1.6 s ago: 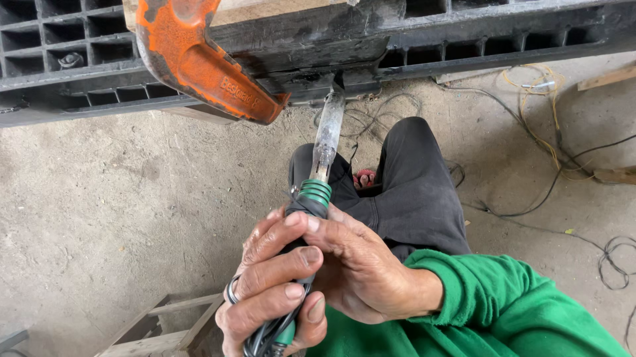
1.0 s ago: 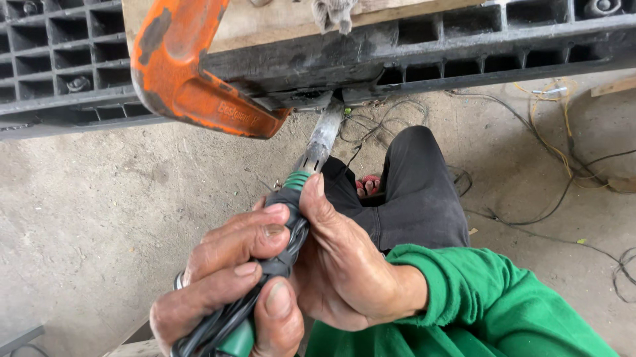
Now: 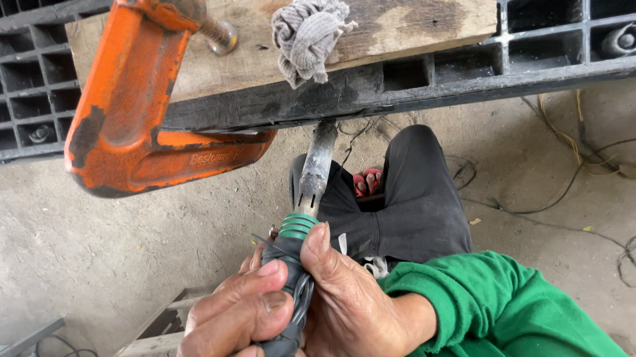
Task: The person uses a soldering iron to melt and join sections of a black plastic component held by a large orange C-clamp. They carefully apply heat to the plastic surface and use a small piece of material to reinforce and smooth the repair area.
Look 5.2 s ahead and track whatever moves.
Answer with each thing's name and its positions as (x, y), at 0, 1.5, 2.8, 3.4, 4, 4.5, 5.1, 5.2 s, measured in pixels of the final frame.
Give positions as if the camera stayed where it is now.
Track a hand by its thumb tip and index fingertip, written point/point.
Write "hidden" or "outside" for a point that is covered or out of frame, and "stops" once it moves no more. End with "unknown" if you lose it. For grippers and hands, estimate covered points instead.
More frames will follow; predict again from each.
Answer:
green-handled soldering iron: (301, 220) (334, 235) (363, 236) (351, 218) (341, 199) (338, 190) (340, 184) (338, 185)
left hand: (279, 316)/(264, 301) (346, 255)/(331, 261) (364, 283)/(363, 250) (347, 249)/(361, 218) (333, 228)/(355, 194) (335, 214)/(364, 180) (338, 201)/(365, 168) (337, 203)/(363, 167)
right hand: (322, 230)/(261, 266) (347, 263)/(315, 282) (364, 257)/(386, 236) (374, 256)/(383, 219) (375, 229)/(377, 195) (365, 216)/(359, 186) (357, 209)/(353, 175) (356, 211)/(348, 178)

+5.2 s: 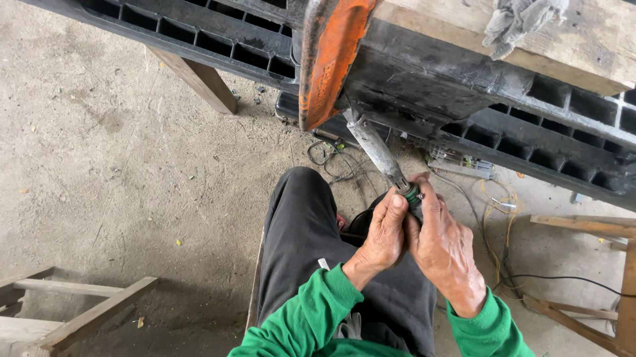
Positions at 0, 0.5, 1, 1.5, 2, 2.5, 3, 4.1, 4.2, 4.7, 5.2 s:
green-handled soldering iron: (400, 182) (394, 179) (398, 176) (404, 184) (394, 187) (394, 187) (394, 185) (395, 186) (394, 192) (403, 196) (401, 192)
left hand: (397, 197)/(423, 178) (393, 201)/(416, 185) (402, 196)/(421, 178) (407, 202)/(431, 186) (396, 200)/(415, 189) (391, 200)/(412, 188) (391, 198)/(413, 187) (394, 200)/(412, 184) (396, 206)/(413, 191) (404, 213)/(422, 196) (402, 210)/(420, 199)
right hand: (406, 212)/(422, 177) (404, 210)/(416, 178) (412, 210)/(422, 177) (417, 214)/(428, 186) (396, 217)/(413, 186) (392, 217)/(412, 185) (392, 215)/(412, 182) (401, 213)/(411, 183) (402, 218)/(411, 189) (407, 222)/(419, 195) (404, 222)/(422, 191)

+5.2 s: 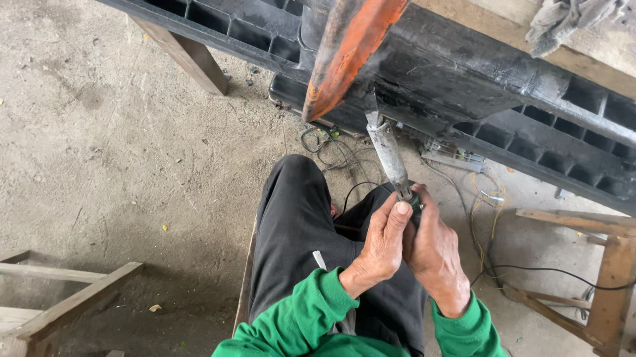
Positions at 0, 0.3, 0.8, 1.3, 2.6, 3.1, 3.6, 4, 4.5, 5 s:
green-handled soldering iron: (402, 186) (403, 185) (407, 184) (407, 185) (403, 181) (402, 197) (406, 188) (388, 191) (381, 196) (383, 185)
left hand: (404, 206)/(422, 195) (402, 202)/(420, 197) (404, 200)/(422, 201) (406, 198)/(423, 200) (401, 196)/(418, 194) (407, 225)/(416, 196) (413, 210)/(426, 193) (392, 228)/(376, 202) (398, 298)/(374, 258) (404, 216)/(398, 185)
right hand: (403, 218)/(424, 187) (402, 218)/(421, 185) (403, 215)/(426, 185) (404, 215)/(427, 184) (400, 212)/(423, 180) (404, 221)/(410, 198) (409, 214)/(412, 191) (392, 211)/(393, 194) (381, 219)/(381, 202) (379, 213)/(386, 194)

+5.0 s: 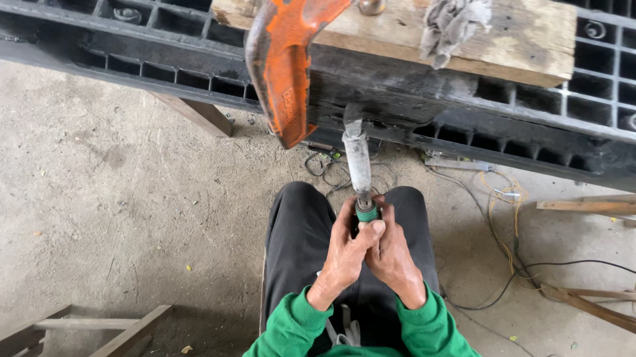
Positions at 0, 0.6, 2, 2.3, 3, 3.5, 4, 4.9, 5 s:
green-handled soldering iron: (364, 198) (367, 203) (346, 207) (346, 208) (349, 205) (355, 212) (347, 207) stops
left hand: (378, 224)/(376, 197) (388, 225)/(384, 205) (335, 226)/(359, 202) (335, 220)/(355, 204) (339, 219)/(358, 207) (349, 226)/(363, 210) (338, 220)/(355, 207) (335, 215)/(355, 203) (335, 215)/(356, 204)
right hand: (366, 224)/(373, 205) (368, 231)/(371, 212) (347, 230)/(357, 204) (344, 228)/(345, 216) (349, 229)/(350, 210) (357, 233)/(355, 222) (350, 228)/(349, 216) stops

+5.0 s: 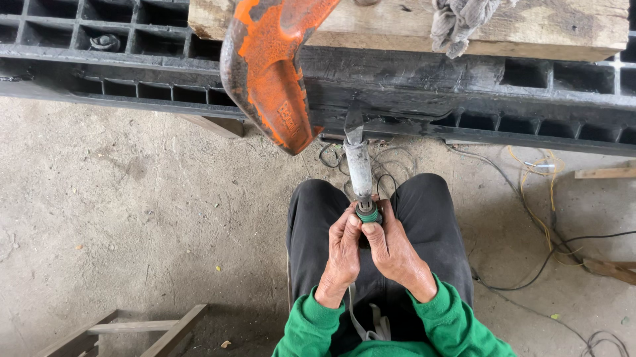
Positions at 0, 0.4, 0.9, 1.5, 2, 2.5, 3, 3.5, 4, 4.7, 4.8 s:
green-handled soldering iron: (364, 200) (364, 200) (364, 201) (365, 213) (356, 209) (355, 205) (361, 206) (374, 211) (421, 234) stops
left hand: (355, 214)/(376, 199) (354, 214)/(375, 199) (354, 217)/(373, 202) (359, 229)/(373, 214) (346, 224)/(363, 209) (344, 222)/(362, 207) (349, 221)/(369, 207) (362, 228)/(378, 214) (400, 250)/(413, 236) (398, 254)/(408, 237) (397, 253)/(407, 237)
right hand: (367, 224)/(365, 208) (366, 223)/(363, 205) (366, 224)/(364, 204) (369, 234)/(366, 222) (357, 230)/(352, 216) (355, 227)/(350, 213) (361, 227)/(355, 210) (376, 234)/(372, 219) (423, 259)/(415, 239) (426, 261)/(420, 244) (428, 258)/(423, 242)

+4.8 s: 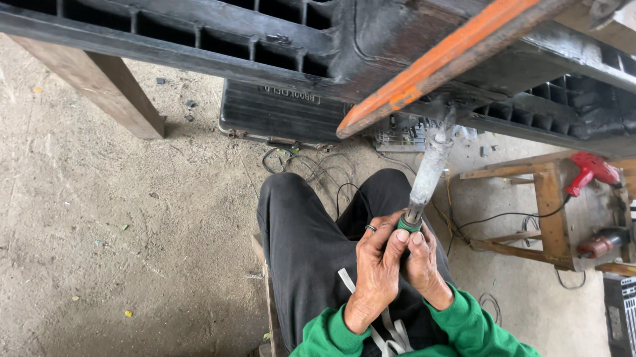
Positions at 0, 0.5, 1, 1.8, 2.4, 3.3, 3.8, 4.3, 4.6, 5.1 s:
green-handled soldering iron: (414, 210) (414, 210) (389, 206) (380, 201) (380, 198) (384, 195) (375, 194) (375, 204) stops
left hand: (407, 231)/(409, 214) (407, 226)/(410, 210) (389, 225)/(392, 209) (374, 220)/(385, 205) (373, 217)/(384, 202) (376, 215)/(382, 194) (375, 219)/(386, 207) (374, 227)/(381, 209) (370, 224)/(380, 209) (369, 222)/(382, 208)
right hand: (416, 234)/(397, 223) (414, 235)/(394, 220) (390, 229)/(376, 217) (388, 225)/(374, 210) (399, 221)/(377, 202) (416, 216)/(387, 196) (388, 217)/(374, 198) (383, 229)/(369, 218) (378, 225)/(366, 217) (384, 225)/(366, 214)

